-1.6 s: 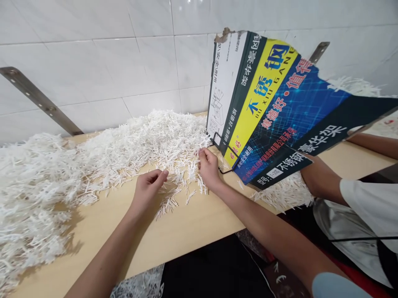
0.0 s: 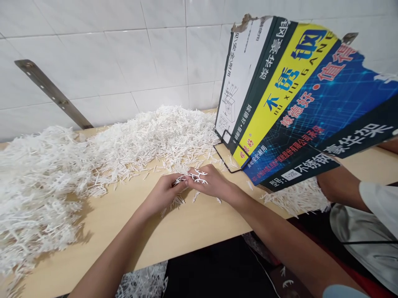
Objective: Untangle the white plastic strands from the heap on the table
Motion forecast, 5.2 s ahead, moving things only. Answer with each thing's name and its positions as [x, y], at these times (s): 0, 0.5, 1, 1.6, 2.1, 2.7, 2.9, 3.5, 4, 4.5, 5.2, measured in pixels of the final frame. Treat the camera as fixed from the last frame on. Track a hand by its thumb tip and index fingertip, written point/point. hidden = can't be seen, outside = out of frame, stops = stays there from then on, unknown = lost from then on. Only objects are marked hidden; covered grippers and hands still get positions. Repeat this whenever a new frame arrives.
white branched plastic strand bunch: [192, 180] [193, 178] [192, 184] [189, 188] [193, 198] [193, 188] [195, 191] [192, 183] [191, 184] [189, 184] [199, 180]
left hand: [189, 180]/[188, 188] [186, 175]/[179, 188] [185, 176]/[180, 192] [183, 182]/[182, 189] [187, 184]/[175, 201] [182, 173]/[180, 188] [184, 178]/[177, 194] [177, 168]/[170, 150] [183, 168]/[186, 168] [185, 177]/[184, 168] [186, 191]/[183, 201]
right hand: [187, 177]/[189, 180] [185, 177]/[190, 180] [185, 174]/[190, 183] [183, 179]/[192, 184] [187, 180]/[190, 183] [187, 175]/[191, 180] [184, 183]/[192, 187] [188, 170]/[198, 174] [184, 171]/[192, 179] [182, 169]/[192, 177] [200, 153]/[206, 163]

